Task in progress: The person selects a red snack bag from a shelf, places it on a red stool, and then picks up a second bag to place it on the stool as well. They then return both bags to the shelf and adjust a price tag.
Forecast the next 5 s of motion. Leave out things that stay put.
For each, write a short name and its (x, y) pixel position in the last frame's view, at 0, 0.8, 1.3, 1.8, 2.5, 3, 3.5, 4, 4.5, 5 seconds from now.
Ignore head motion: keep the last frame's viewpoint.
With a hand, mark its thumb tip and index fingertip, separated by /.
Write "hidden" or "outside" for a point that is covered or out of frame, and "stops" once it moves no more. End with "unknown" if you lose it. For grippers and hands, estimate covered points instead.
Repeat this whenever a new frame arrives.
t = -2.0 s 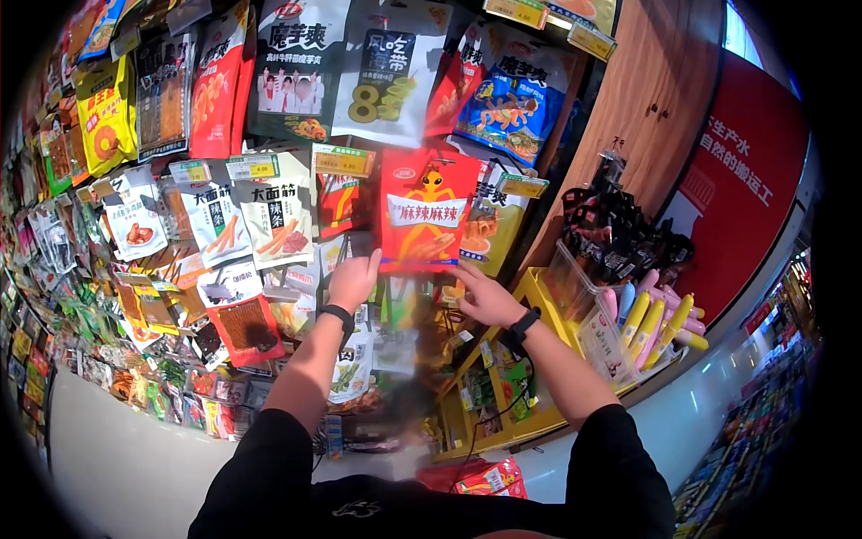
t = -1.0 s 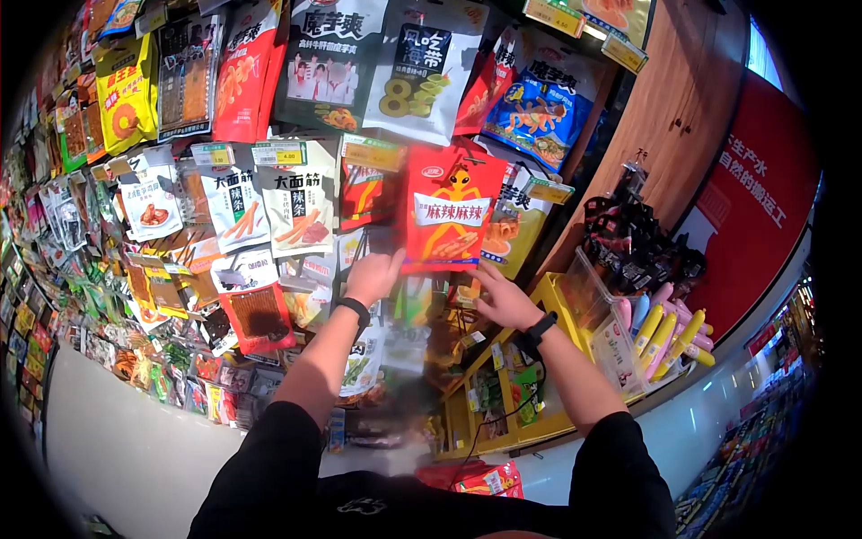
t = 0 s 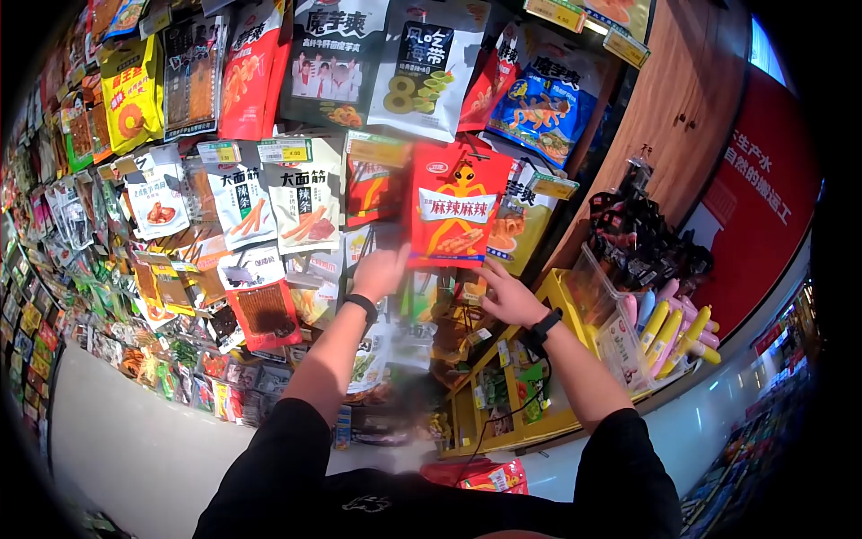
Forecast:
right hand: (485, 296)/(475, 265) (483, 300)/(474, 269) (487, 283)/(492, 241) (487, 275)/(485, 251) (477, 290)/(478, 262) (484, 282)/(480, 267) (479, 287)/(479, 259) (480, 299)/(482, 258) (480, 303)/(481, 261) (477, 307)/(473, 260)

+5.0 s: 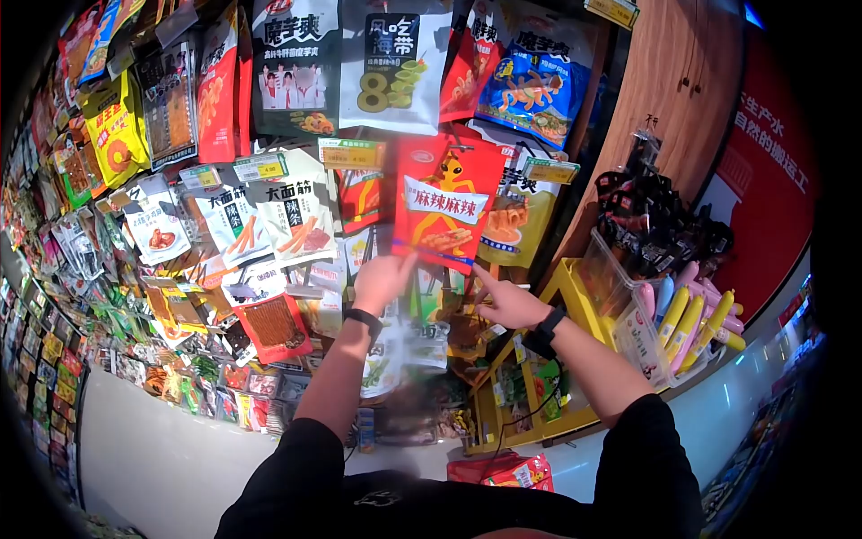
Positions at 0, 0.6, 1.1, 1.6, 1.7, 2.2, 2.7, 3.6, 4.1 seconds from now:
red snack bag with yellow mascot: (446, 203) (446, 203) (446, 203) (446, 203) (446, 203) (450, 213) (443, 230) (573, 526) outside
left hand: (414, 253)/(402, 268) (404, 247)/(393, 248) (403, 252)/(399, 243) (403, 251)/(396, 251) (404, 251)/(396, 254) (408, 263)/(400, 272) (380, 286)/(387, 294) (454, 526)/(446, 520) outside
right hand: (481, 307)/(474, 257) (486, 295)/(484, 246) (485, 299)/(482, 250) (484, 300)/(481, 251) (483, 294)/(480, 256) (487, 269)/(478, 268) (491, 273)/(478, 274) outside/(549, 536) outside

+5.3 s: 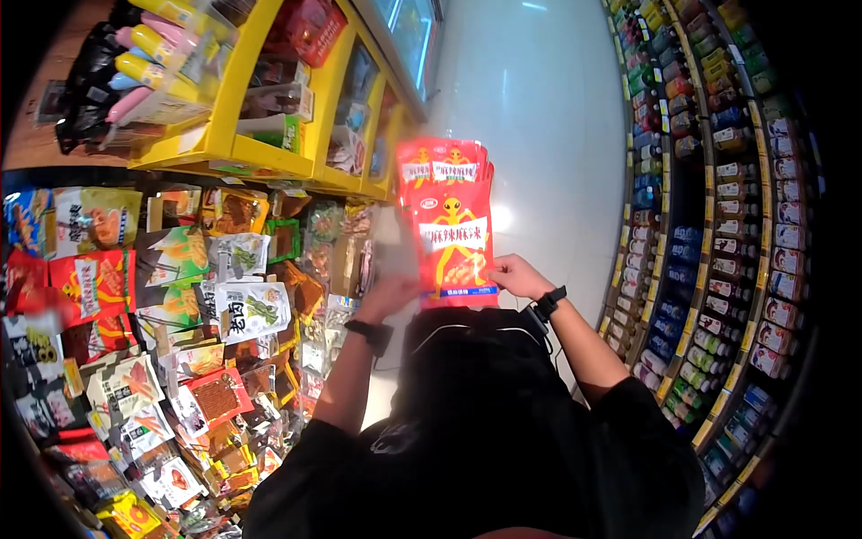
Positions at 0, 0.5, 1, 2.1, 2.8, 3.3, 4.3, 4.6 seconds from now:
red snack bag with yellow mascot: (454, 240) (449, 201) (441, 180) (432, 179) stops
left hand: (430, 285)/(418, 286) (419, 228)/(416, 231) (414, 209)/(415, 208) (382, 314)/(382, 316) (407, 343)/(411, 344) (413, 367)/(415, 368) (406, 370)/(409, 370) (367, 358)/(371, 354)
right hand: (484, 271)/(482, 274) (469, 221)/(468, 227) (462, 202)/(466, 198) (485, 231)/(474, 228) (562, 440)/(523, 429) unknown

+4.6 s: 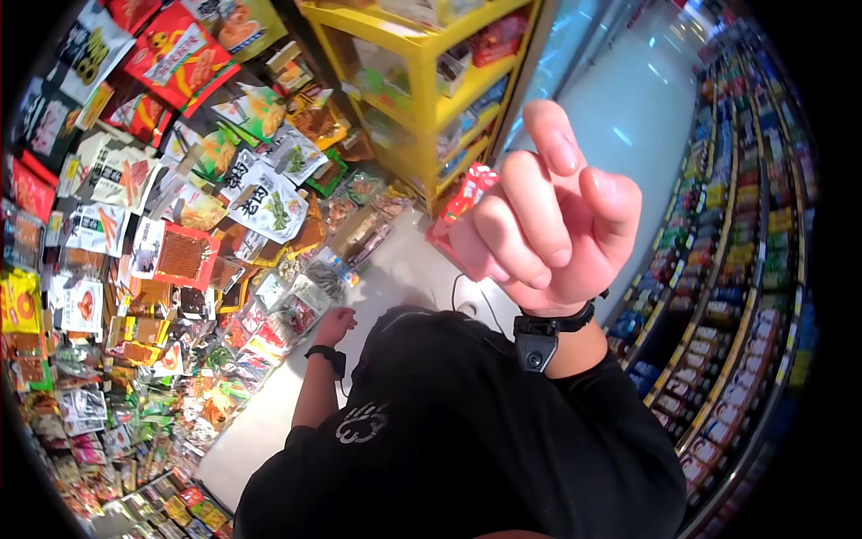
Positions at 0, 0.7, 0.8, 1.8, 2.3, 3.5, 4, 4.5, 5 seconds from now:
left hand: (351, 309)/(354, 309) (245, 208)/(248, 201) (220, 201)/(221, 192) (44, 315)/(36, 280) (72, 313)/(60, 277) (84, 343)/(66, 305) (91, 373)/(67, 335) (92, 417)/(62, 389) (128, 293)/(145, 266)
right hand: (605, 167)/(570, 160) (265, 38)/(265, 34) outside unknown

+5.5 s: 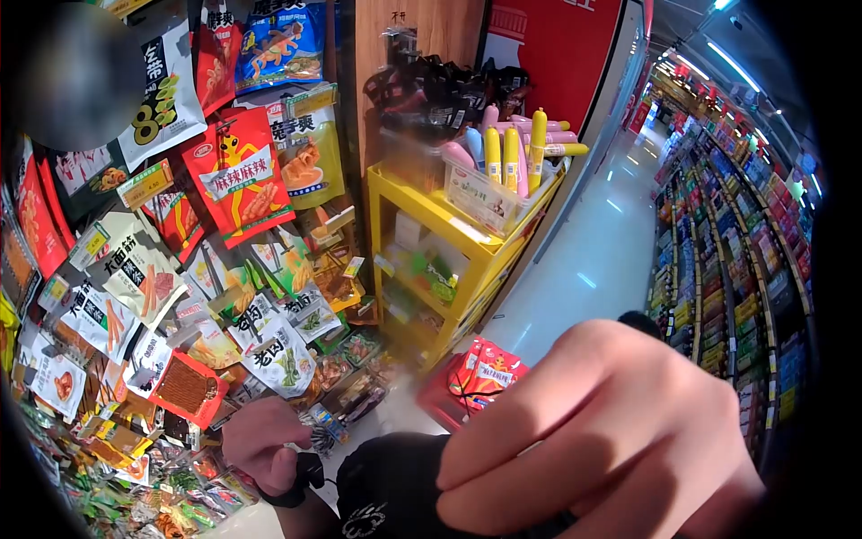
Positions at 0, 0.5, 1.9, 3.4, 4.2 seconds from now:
left hand: (293, 448)/(306, 429) (282, 424)/(292, 410) (224, 244)/(216, 234) (236, 254)/(232, 262) (240, 251)/(230, 248)
right hand: outside (351, 497)/(273, 499) (312, 222)/(292, 196) (319, 230)/(299, 207) (321, 242)/(296, 218)

